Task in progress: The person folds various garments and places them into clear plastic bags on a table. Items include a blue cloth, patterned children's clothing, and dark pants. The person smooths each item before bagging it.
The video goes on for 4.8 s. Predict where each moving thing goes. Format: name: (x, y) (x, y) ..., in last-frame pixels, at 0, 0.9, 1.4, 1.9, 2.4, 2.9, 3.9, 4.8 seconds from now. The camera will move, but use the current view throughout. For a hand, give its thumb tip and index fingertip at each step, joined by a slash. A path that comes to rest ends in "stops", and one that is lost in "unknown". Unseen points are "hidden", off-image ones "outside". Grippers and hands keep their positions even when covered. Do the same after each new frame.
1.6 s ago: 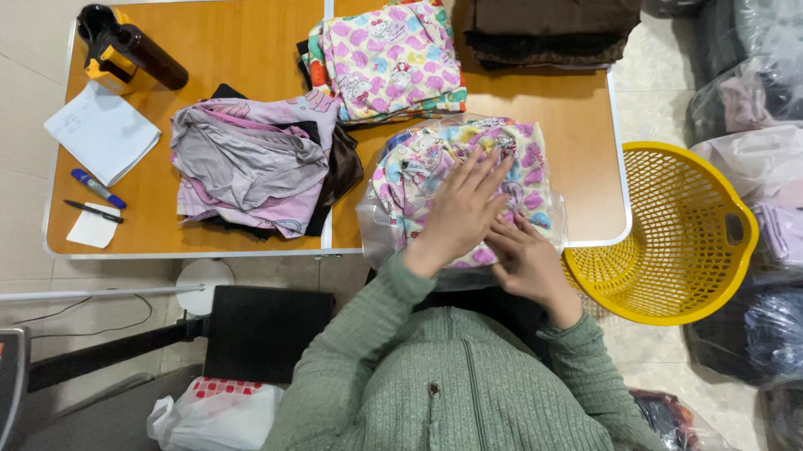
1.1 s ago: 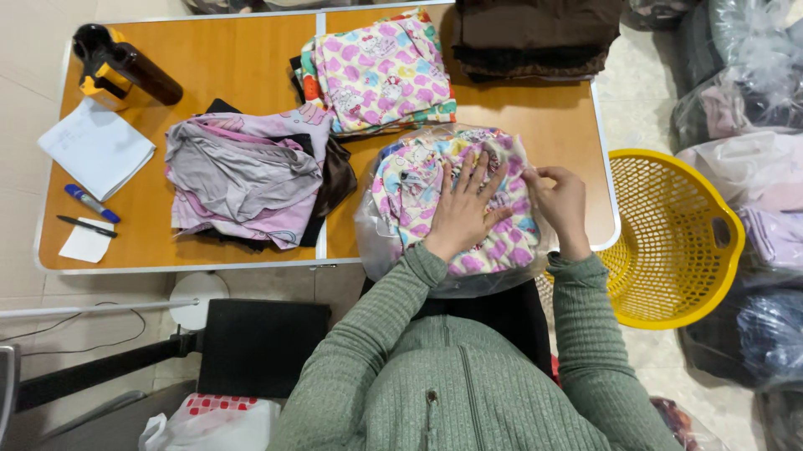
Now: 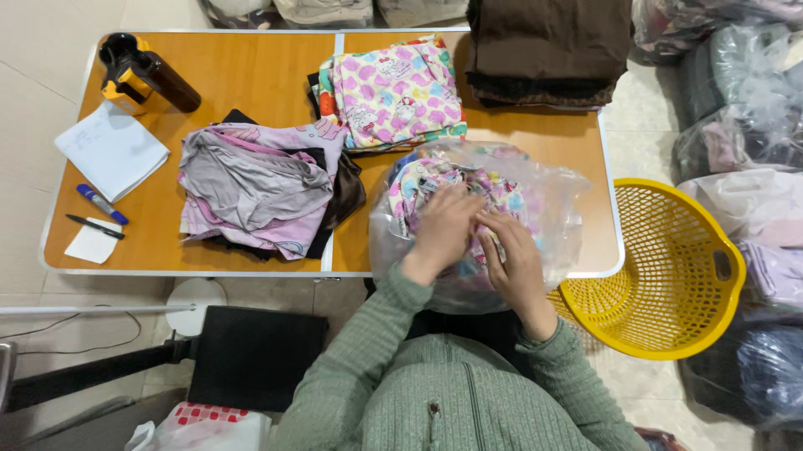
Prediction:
clear plastic bag: (474, 225) (468, 217) (472, 218) (466, 217) (464, 219) (469, 229) (456, 231) (462, 225)
pink patterned children's garment: (462, 215) (464, 229) (467, 231) (469, 219) (470, 222) (467, 224) (460, 224) (454, 238)
left hand: (480, 217)/(485, 194) (389, 182)/(381, 189) (400, 204)/(386, 192) (497, 277)/(509, 248) (501, 279)/(520, 225) (504, 283)/(516, 233) (457, 238)/(447, 189) (438, 167)/(416, 129)
right hand: (479, 235)/(480, 214) (419, 219)/(425, 182) (414, 213)/(429, 185) (494, 284)/(491, 257) (487, 313)/(491, 303) (514, 349)/(515, 343) (482, 238)/(467, 216) (444, 177)/(450, 168)

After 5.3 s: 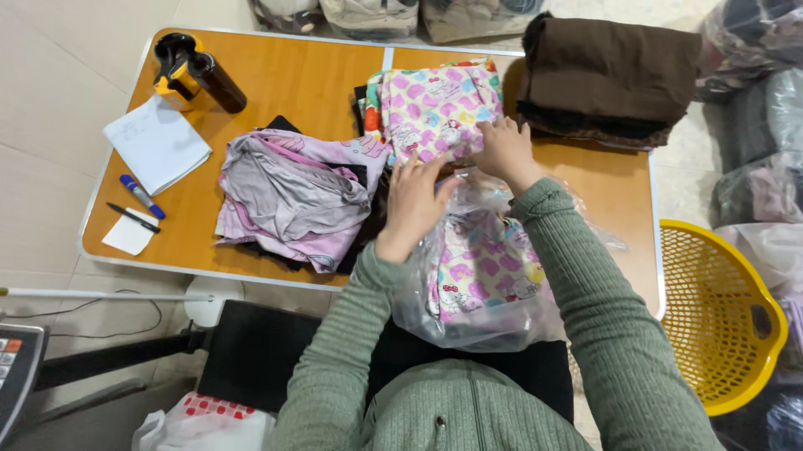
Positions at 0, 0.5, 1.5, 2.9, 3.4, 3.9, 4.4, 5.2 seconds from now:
clear plastic bag: (483, 261) (483, 261) (483, 261) (483, 261) (483, 261) (484, 262) (502, 257) (488, 242)
pink patterned children's garment: (439, 113) (436, 102) (438, 98) (527, 225) (510, 257) (517, 261) (504, 251) (500, 240)
left hand: (455, 182)/(441, 156) (421, 154)/(425, 121) (415, 131)/(416, 121) (474, 245)/(497, 225) (464, 314)/(480, 272) (564, 293)/(570, 237) (554, 293)/(558, 252) (524, 221)/(517, 205)
right hand: (470, 151)/(479, 122) (478, 135)/(468, 124) (471, 136)/(458, 110) (562, 250)/(548, 218) (523, 317)/(526, 271) (590, 301)/(616, 264) (641, 256)/(643, 252) (548, 333)/(559, 310)

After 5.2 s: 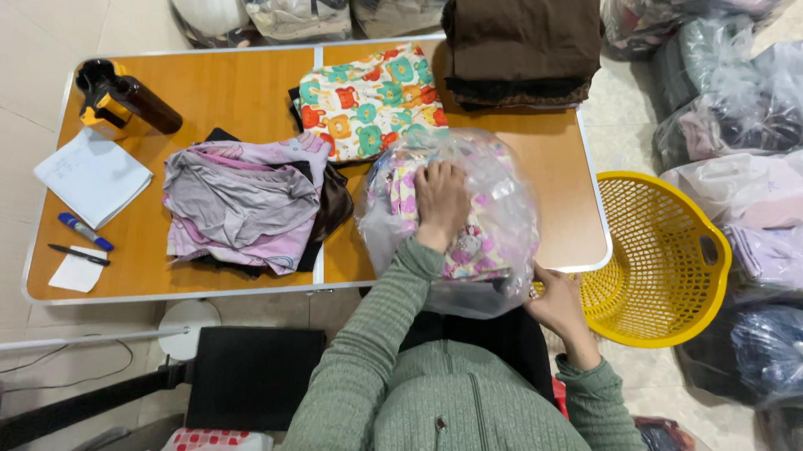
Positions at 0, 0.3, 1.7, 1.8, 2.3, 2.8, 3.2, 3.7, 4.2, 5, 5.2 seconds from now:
pink patterned children's garment: (452, 213) (446, 203) (445, 212) (441, 213) (444, 221) (444, 226) (435, 224) (437, 231) (443, 220) stops
left hand: (471, 191)/(463, 177) (473, 164)/(464, 155) (496, 263)/(506, 226) (501, 269)/(505, 223) (448, 225)/(429, 185) (413, 205)/(403, 180) (379, 213)/(372, 195) (348, 159)/(343, 161) (463, 243)/(448, 207) (477, 285)/(492, 225) (466, 256)/(493, 224)
right hand: (516, 295)/(523, 272) (496, 283)/(495, 282) (520, 300)/(523, 307) (544, 266)/(544, 276) (449, 201)/(462, 164) (465, 212)/(469, 179) (411, 202)/(408, 166) (411, 217)/(401, 190) (459, 196)/(451, 169) (474, 333)/(466, 293) (491, 328)/(489, 321)

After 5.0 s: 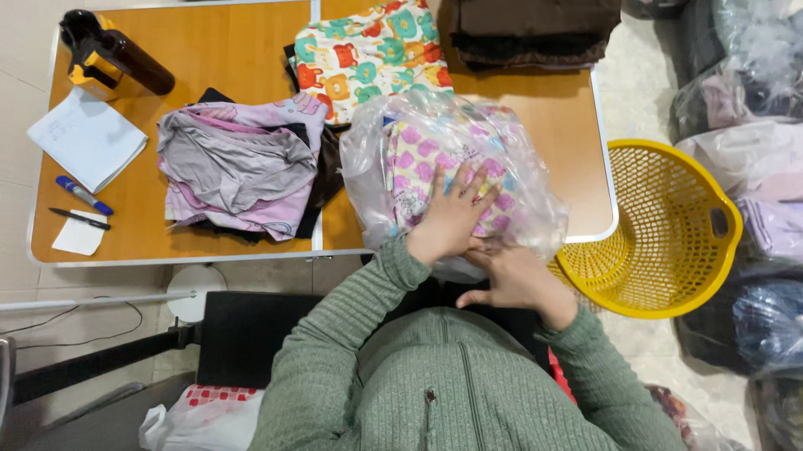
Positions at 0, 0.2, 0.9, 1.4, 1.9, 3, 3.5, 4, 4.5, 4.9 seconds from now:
clear plastic bag: (452, 182) (451, 185) (446, 186) (445, 166) (437, 126) (425, 146) (416, 144) (482, 99) (592, 56) (587, 24)
pink patterned children's garment: (449, 178) (451, 176) (451, 174) (448, 154) (442, 114) (424, 125) (420, 124) (471, 90) (590, 35) (593, 28)
left hand: (479, 246)/(497, 184) (469, 216)/(498, 183) (450, 163)/(450, 122) (451, 154)/(440, 111) (435, 134)/(430, 97) (387, 169)/(386, 120) (349, 145)/(282, 125) (384, 48)/(365, 76) outside (566, 6)/outside
right hand: (473, 293)/(466, 254) (490, 289)/(489, 282) (454, 146)/(461, 108) (458, 140)/(471, 102) (447, 114)/(460, 78) (474, 171)/(484, 111) (497, 151)/(530, 145) (617, 40)/(609, 62) (710, 27)/outside (607, 10)/outside

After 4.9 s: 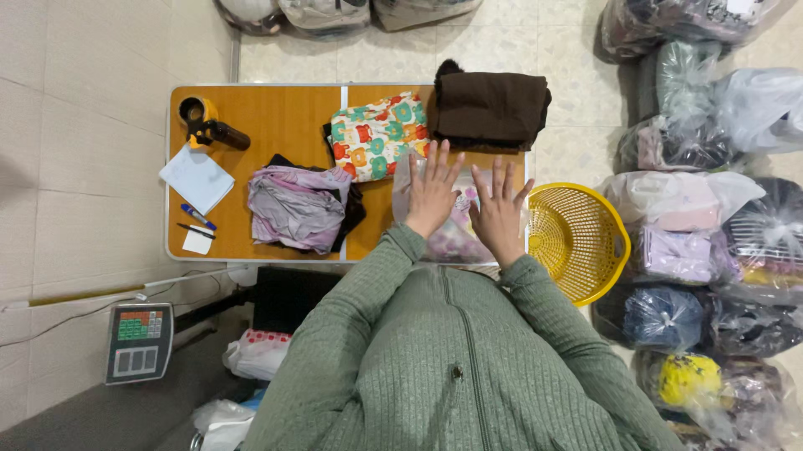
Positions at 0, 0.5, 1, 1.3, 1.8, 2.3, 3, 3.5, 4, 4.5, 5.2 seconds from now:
clear plastic bag: (459, 213) (459, 208) (461, 213) (456, 214) (461, 213) (472, 223) (451, 224) (430, 226) (433, 216) (429, 218) (421, 174)
pink patterned children's garment: (462, 215) (461, 200) (461, 203) (470, 209) (462, 211) (479, 222) (447, 223) (423, 221) (425, 205) (420, 206) (410, 163)
left hand: (457, 195)/(461, 155) (421, 159)/(433, 119) (410, 165)/(416, 131) (449, 189)/(462, 156) (442, 242)/(434, 230) (484, 213)/(477, 179) (445, 210)/(429, 172) (386, 214)/(369, 175) (368, 198)/(352, 158) (351, 176)/(331, 139) (334, 164)/(319, 132)
right hand: (471, 205)/(475, 168) (509, 177)/(503, 152) (535, 169)/(524, 163) (482, 194)/(496, 164) (491, 235)/(489, 237) (479, 208)/(482, 175) (446, 202)/(460, 168) (406, 214)/(421, 183) (386, 219)/(400, 186) (369, 210)/(380, 177) (344, 171)/(355, 145)

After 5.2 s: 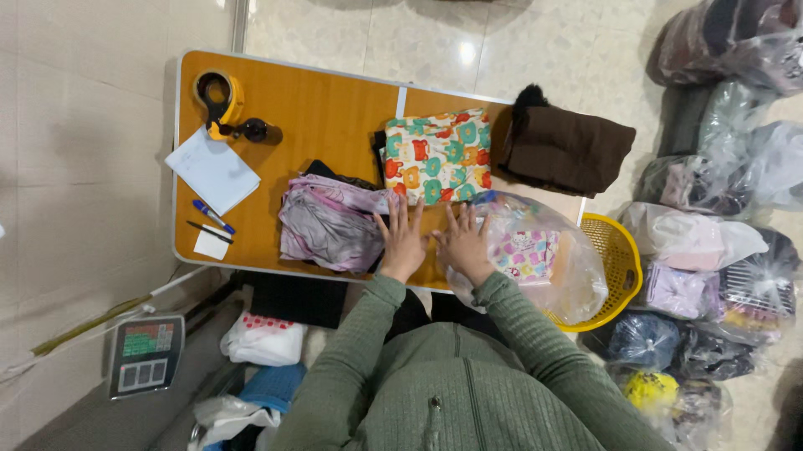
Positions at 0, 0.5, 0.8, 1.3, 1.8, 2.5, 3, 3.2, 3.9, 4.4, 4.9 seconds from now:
pink patterned children's garment: (523, 254) (508, 245) stops
left hand: (430, 236)/(420, 198) (411, 220)/(419, 191) (413, 207)/(420, 182) (414, 184)/(415, 161) (415, 182)/(416, 159) (423, 194)/(422, 160) (410, 170)/(411, 168) (408, 171)/(409, 169) (406, 179)/(409, 171) (414, 191)/(410, 174) (403, 175)/(404, 169)
right hand: (434, 236)/(450, 206) (435, 232)/(440, 209) (438, 208)/(441, 184) (449, 196)/(451, 169) (457, 190)/(453, 166) (473, 186)/(463, 173) (480, 180)/(468, 164) (483, 182)/(469, 170) (478, 182)/(475, 175) (478, 179)/(471, 170) (483, 171)/(473, 160)

